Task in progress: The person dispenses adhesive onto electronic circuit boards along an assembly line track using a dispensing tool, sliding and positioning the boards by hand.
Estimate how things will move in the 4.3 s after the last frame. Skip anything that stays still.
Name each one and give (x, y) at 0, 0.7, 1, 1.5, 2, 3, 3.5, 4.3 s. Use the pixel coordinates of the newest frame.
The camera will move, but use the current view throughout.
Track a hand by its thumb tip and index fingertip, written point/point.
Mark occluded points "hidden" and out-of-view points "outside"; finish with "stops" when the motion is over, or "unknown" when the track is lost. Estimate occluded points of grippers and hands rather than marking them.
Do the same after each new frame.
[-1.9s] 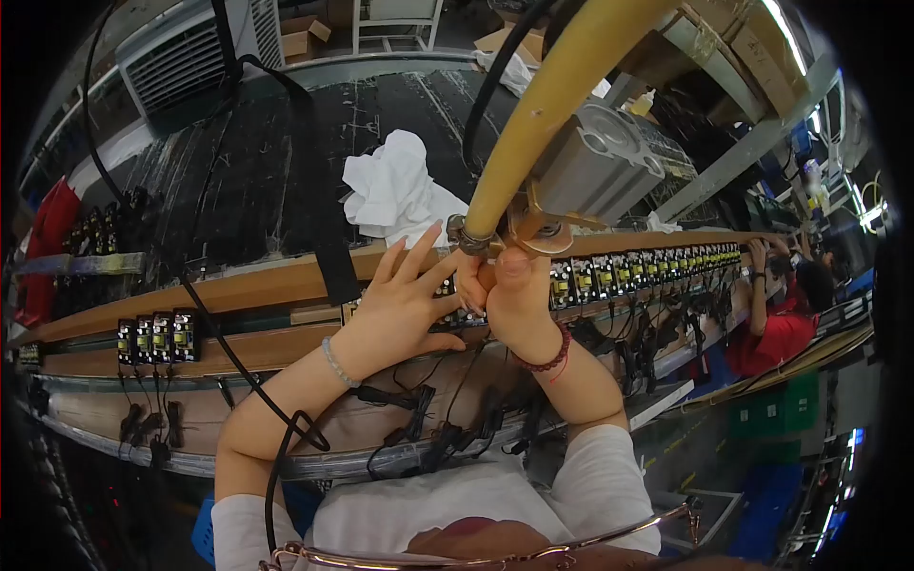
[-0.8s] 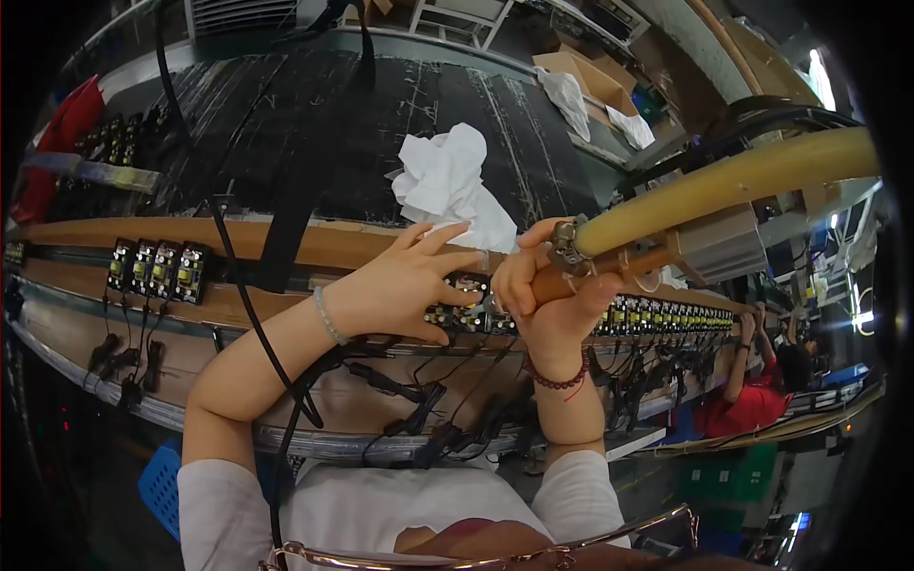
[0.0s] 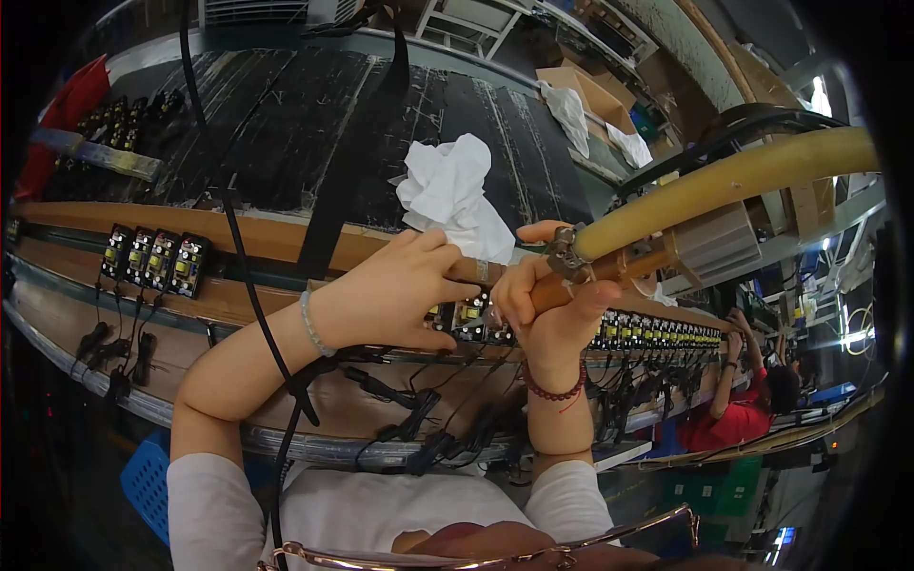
adhesive dispenser with yellow hose: (603, 271) (593, 233) (592, 237) (597, 236) (596, 239) (633, 246) (606, 261) (592, 260)
circuit board in black case with cord: (396, 292) (396, 292) (396, 292) (396, 292) (396, 292) (402, 303) (464, 308) (452, 311)
circuit board in black case with cord: (438, 315) (438, 315) (438, 315) (438, 315) (438, 315) (439, 306) (495, 319) (486, 316)
circuit board in black case with cord: (473, 314) (473, 314) (473, 314) (473, 314) (473, 314) (468, 311) (520, 323) hidden
left hand: (449, 346)/(470, 298) (454, 390)/(461, 318) (461, 388)/(467, 316) (455, 380)/(464, 318) (456, 378)/(462, 319) (431, 307)/(359, 296) (471, 344)/(449, 312) (478, 378)/(482, 335)
right hand: (636, 290)/(521, 238) (622, 249)/(531, 219) (624, 255)/(530, 219) (622, 242)/(547, 223) (628, 252)/(545, 235) (679, 274)/(578, 200) (657, 288)/(556, 238) (632, 294)/(541, 262)

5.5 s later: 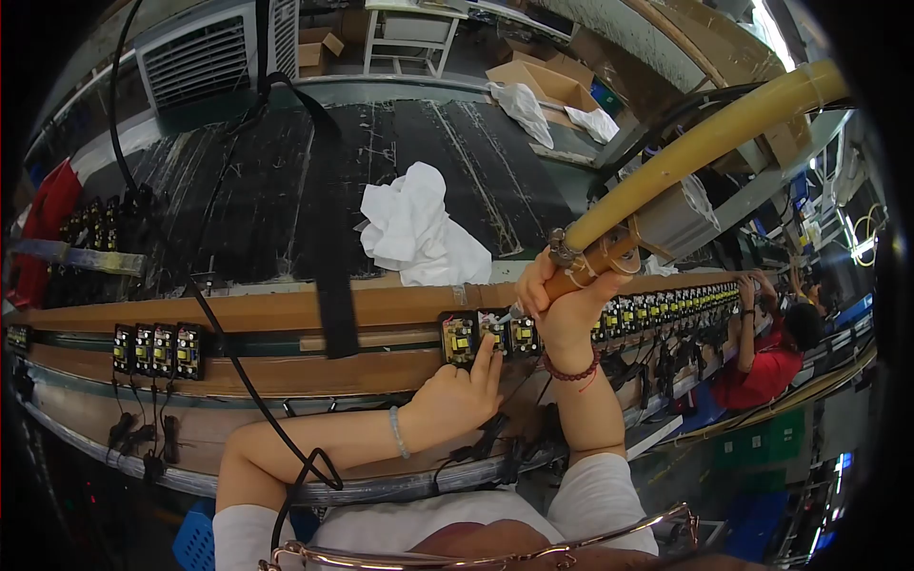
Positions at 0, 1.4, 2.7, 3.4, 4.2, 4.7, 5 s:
adhesive dispenser with yellow hose: (591, 263) (565, 303) (552, 306) (559, 251) (542, 252) (550, 251) (555, 257)
circuit board in black case with cord: (458, 337) (477, 340) (456, 340) stops
left hand: (493, 395)/(491, 355) (481, 385)/(489, 342) (432, 392)/(455, 339) stops
right hand: (637, 285)/(542, 273) (621, 323)/(510, 307) (612, 326)/(491, 309) (624, 271)/(487, 241) (598, 269)/(486, 253) (603, 268)/(503, 259) (605, 277)/(503, 268)

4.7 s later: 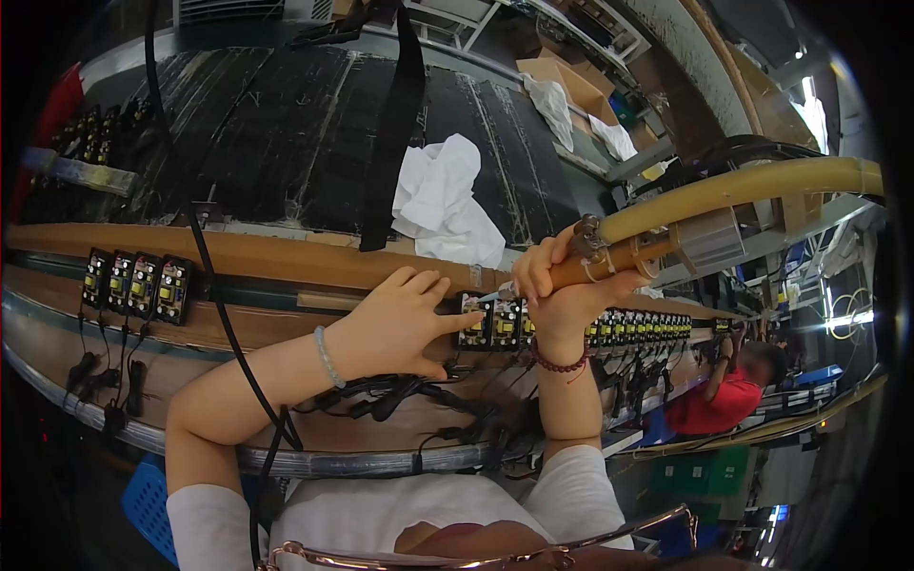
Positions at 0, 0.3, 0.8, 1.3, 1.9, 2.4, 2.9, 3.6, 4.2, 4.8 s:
adhesive dispenser with yellow hose: (608, 260) (613, 266) (609, 258) (623, 266) (619, 260) (609, 205) (621, 221) (612, 252) (598, 227) (623, 234)
circuit board in black case with cord: (474, 321) (474, 321) (474, 321) (474, 321) (474, 321) (482, 322) (595, 322) hidden hidden hidden
circuit board in black case with cord: (97, 278) (97, 278) (97, 278) (97, 278) (97, 278) (97, 278) (97, 278) (97, 278) (286, 317) (450, 316)
circuit board in black case with cord: (120, 283) (120, 283) (120, 283) (120, 283) (120, 283) (120, 283) (120, 283) (215, 305) (321, 325) (485, 322)
circuit board in black case with cord: (144, 285) (144, 285) (144, 285) (144, 285) (144, 285) (144, 285) (144, 285) (253, 308) (362, 325) (509, 323)
circuit board in black case with cord: (171, 290) (171, 290) (171, 290) (171, 290) (171, 290) (171, 290) (171, 290) (171, 290) (401, 334) (539, 326)
left hand: (446, 373)/(483, 318) (444, 373)/(480, 318) (445, 372)/(480, 317) (447, 371)/(481, 318) (447, 373)/(483, 317) (466, 402)/(494, 320) (587, 392)/(604, 330) (162, 220)/(151, 218) (297, 345)/(267, 286) (446, 394)/(454, 324)
right hand: (656, 288)/(556, 254) (657, 297)/(555, 264) (657, 289)/(556, 255) (672, 289)/(557, 237) (666, 292)/(556, 227) (571, 201)/(570, 184) (592, 221)/(590, 211) (580, 240)/(578, 244) (546, 231)/(535, 215) (656, 250)/(576, 198)

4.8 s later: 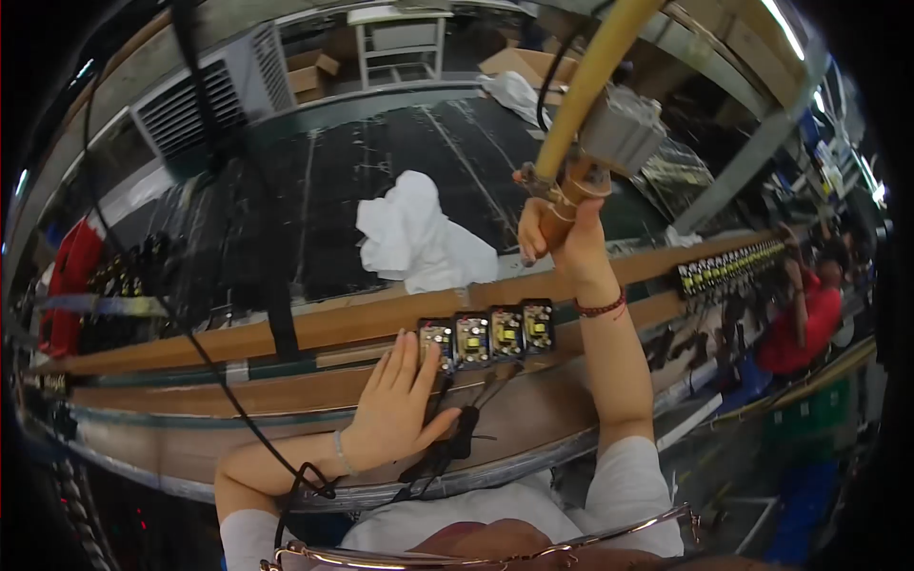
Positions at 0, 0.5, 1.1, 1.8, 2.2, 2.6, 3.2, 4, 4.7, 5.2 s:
adhesive dispenser with yellow hose: (570, 197) (605, 235) (601, 231) (604, 227) (599, 230) (600, 230) (605, 226) (610, 221) (613, 216) (609, 203)
left hand: (453, 418)/(437, 351) (494, 415)/(509, 363) (547, 399)/(552, 335) (538, 380)/(549, 335) unknown
right hand: (606, 198)/(512, 183) (638, 234)/(558, 228) (656, 250)/(546, 232) (659, 245)/(548, 226) (652, 245)/(542, 227) (651, 248)/(547, 228) (651, 245)/(561, 241) (657, 238)/(569, 236) (630, 210)/(574, 218) (632, 223)/(576, 221)

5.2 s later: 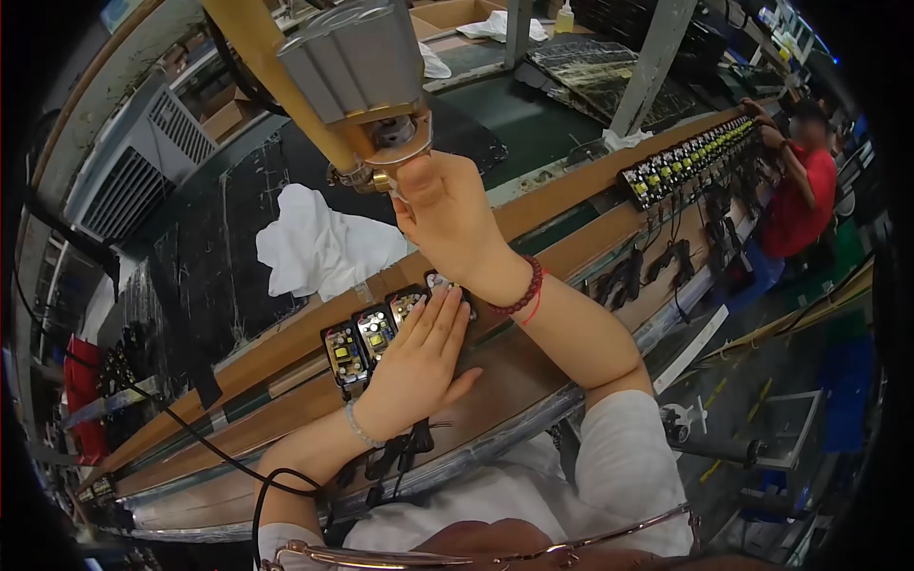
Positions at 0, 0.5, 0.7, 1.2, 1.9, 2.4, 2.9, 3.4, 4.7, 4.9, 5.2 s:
adhesive dispenser with yellow hose: (388, 154) (433, 203) (418, 244) (413, 258) (397, 244) (350, 286) (364, 281) (334, 252) (346, 216) (360, 210) (358, 211)
left hand: (474, 372)/(462, 307) (434, 344)/(423, 293) (434, 362)/(435, 309) (443, 360)/(441, 316) (428, 369)/(417, 315) (411, 377)/(400, 321) (410, 377)/(397, 326) (406, 373)/(383, 320) (436, 394)/(410, 338) stops
right hand: (398, 173)/(382, 189) (478, 203)/(376, 224) (472, 248)/(377, 251) (467, 261)/(374, 268) (427, 256)/(355, 239) (395, 298)/(323, 282) (427, 282)/(317, 284) (388, 247)/(307, 260) (372, 209)/(321, 230) (355, 203)/(347, 236) (382, 202)/(352, 236)

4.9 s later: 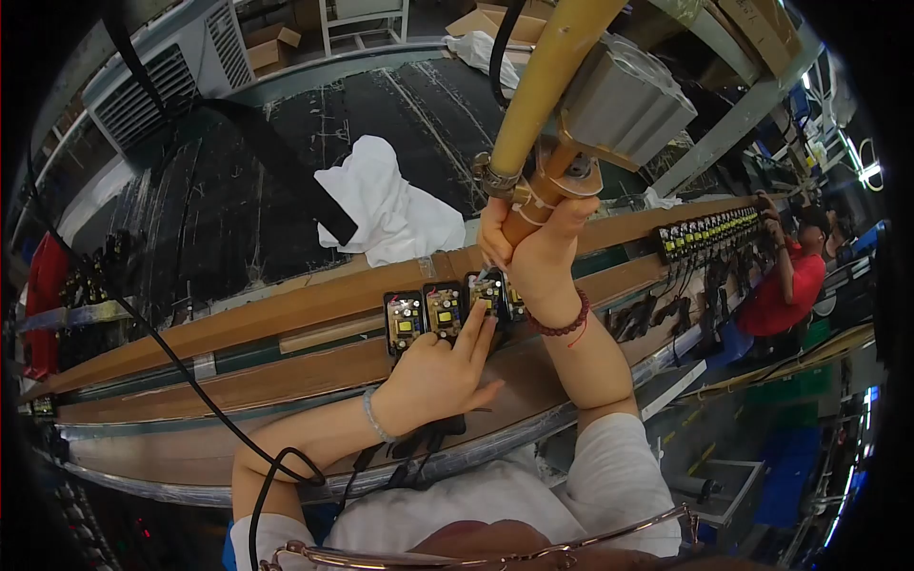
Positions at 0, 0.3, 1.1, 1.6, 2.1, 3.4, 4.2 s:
adhesive dispenser with yellow hose: (540, 197) (544, 198) (559, 195) (574, 193) (557, 244) (532, 244) (536, 202)
circuit board in black case with cord: (404, 323) (404, 323) (404, 323) (402, 323) hidden hidden (452, 303)
circuit board in black case with cord: (444, 311) (444, 311) (444, 311) (438, 316) (450, 307) (488, 296) (488, 296)
circuit board in black case with cord: (484, 297) (484, 297) (484, 297) (484, 297) (489, 302) (519, 296) (519, 296)
left hand: (494, 381)/(486, 325) (493, 380)/(486, 324) (494, 378)/(486, 326) (436, 335)/(416, 311) (444, 336)/(415, 337) (476, 355)/(481, 307) (493, 375)/(494, 319)
right hand: (556, 192)/(497, 212) (605, 207)/(498, 214) (619, 207)/(512, 208) (638, 203)/(503, 183) (648, 253)/(480, 239) (535, 242)/(489, 238) (607, 216)/(484, 209)

